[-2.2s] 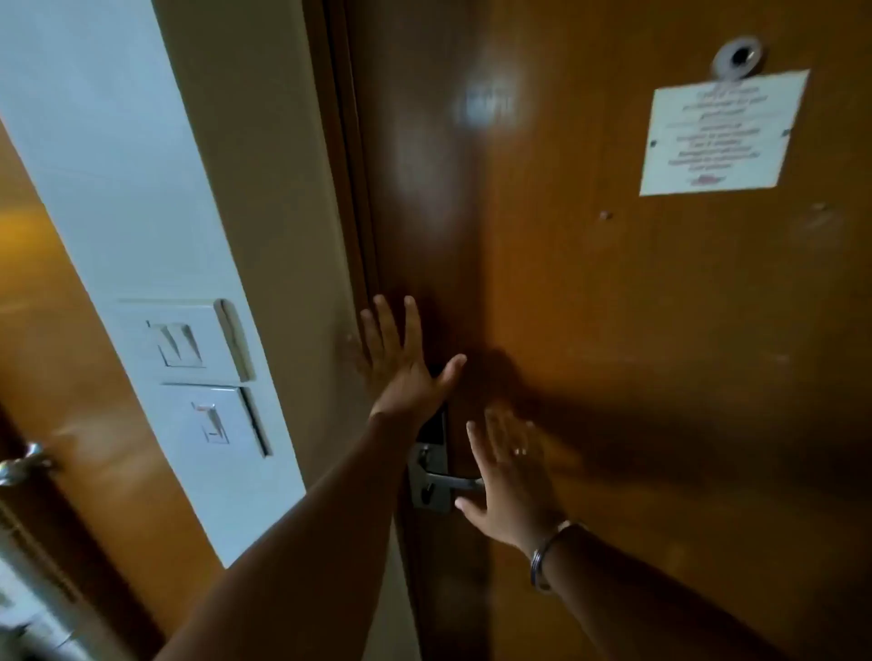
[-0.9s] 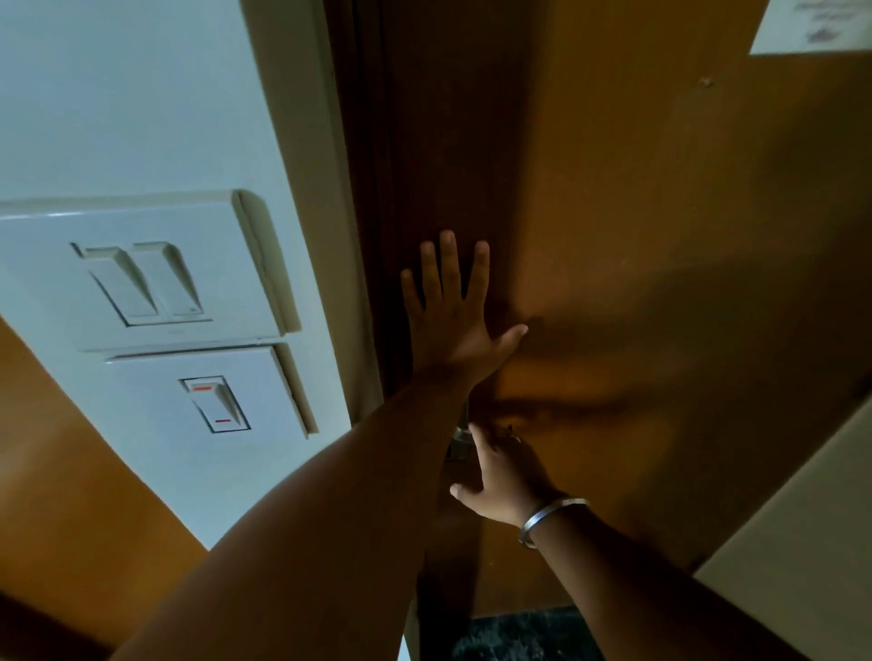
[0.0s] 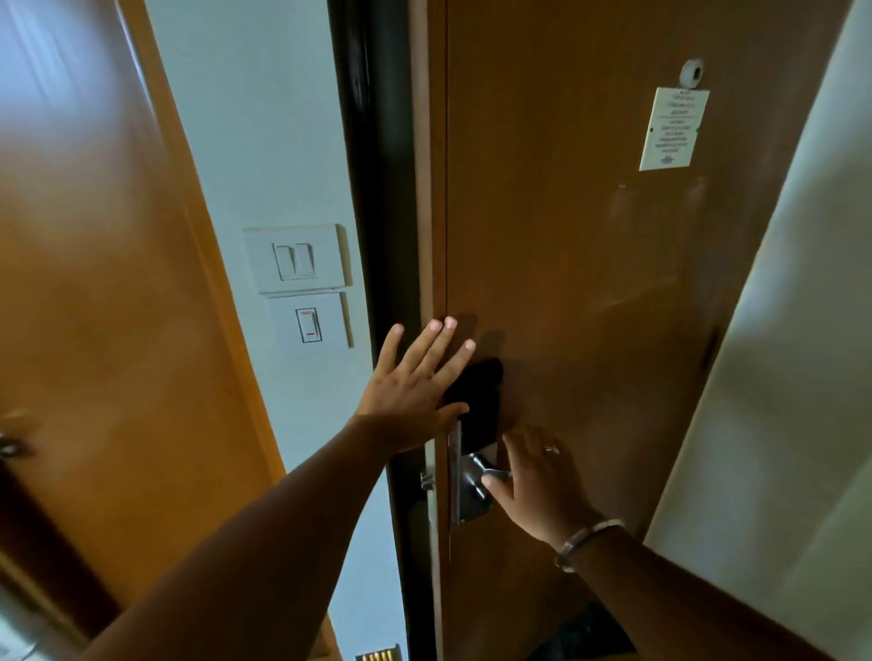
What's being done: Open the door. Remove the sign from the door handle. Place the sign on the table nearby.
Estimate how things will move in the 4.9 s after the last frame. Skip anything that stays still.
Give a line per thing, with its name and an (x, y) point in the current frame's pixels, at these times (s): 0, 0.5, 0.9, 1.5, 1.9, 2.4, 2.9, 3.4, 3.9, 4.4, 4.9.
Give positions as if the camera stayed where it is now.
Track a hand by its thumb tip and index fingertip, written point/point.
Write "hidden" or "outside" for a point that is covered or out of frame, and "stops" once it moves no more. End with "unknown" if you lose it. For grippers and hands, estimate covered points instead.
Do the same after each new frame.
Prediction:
brown wooden door: (586, 327) (663, 341) (789, 376) outside outside outside outside outside outside outside outside
white do-not-disturb hanger sign: hidden (507, 652) (507, 652) (507, 652) outside outside (801, 584) (769, 508) (709, 527) (750, 600) outside
left hand: (465, 403)/(464, 338) (525, 473)/(519, 392) (643, 551)/(654, 473) outside outside outside outside (837, 581)/outside (812, 530)/(832, 539) (850, 589)/outside outside
right hand: (483, 472)/(501, 432) (556, 450)/(608, 351) (682, 443)/(724, 328) outside outside outside outside outside outside outside outside

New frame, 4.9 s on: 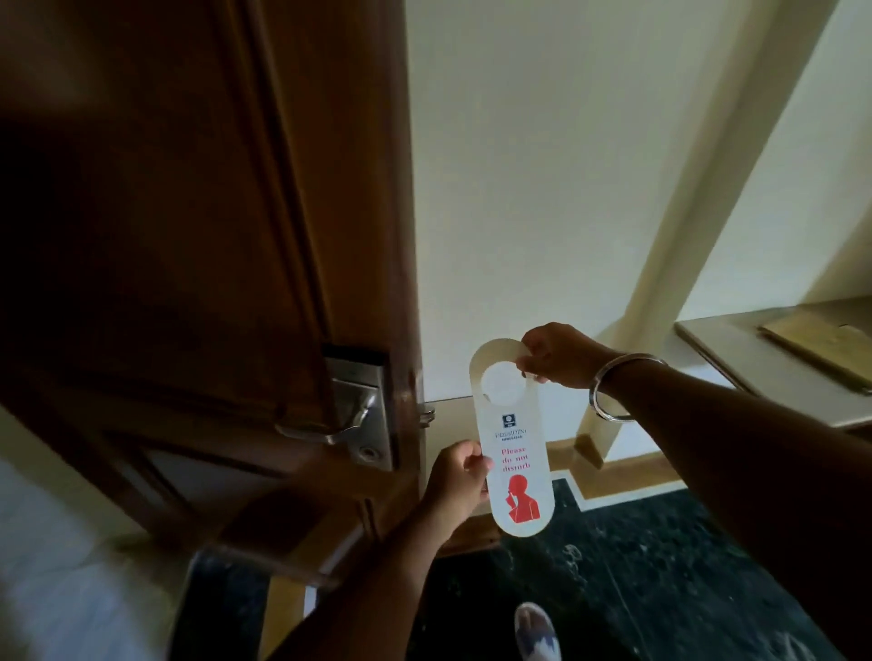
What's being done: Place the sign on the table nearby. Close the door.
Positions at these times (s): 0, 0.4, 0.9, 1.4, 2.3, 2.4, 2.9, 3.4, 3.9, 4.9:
brown wooden door: (218, 313) (218, 313) (218, 313) (218, 313) (104, 238) (108, 253) (40, 314) outside outside outside
white do-not-disturb hanger sign: (511, 439) (509, 398) (489, 437) (490, 420) (490, 420) (490, 420) (490, 420) hidden hidden hidden
left hand: (492, 458)/(493, 458) (492, 412)/(493, 413) (475, 445)/(473, 445) (467, 438)/(457, 423) (398, 281)/(341, 237) (398, 283)/(337, 238) (359, 333)/(287, 274) (164, 501)/(19, 418) outside unknown
right hand: (522, 364)/(530, 372) (510, 359)/(508, 360) (491, 417)/(492, 417) (502, 412)/(495, 399) (368, 306)/(343, 308) (370, 304)/(337, 311) (337, 349)/(288, 357) (138, 533)/(110, 497) outside unknown

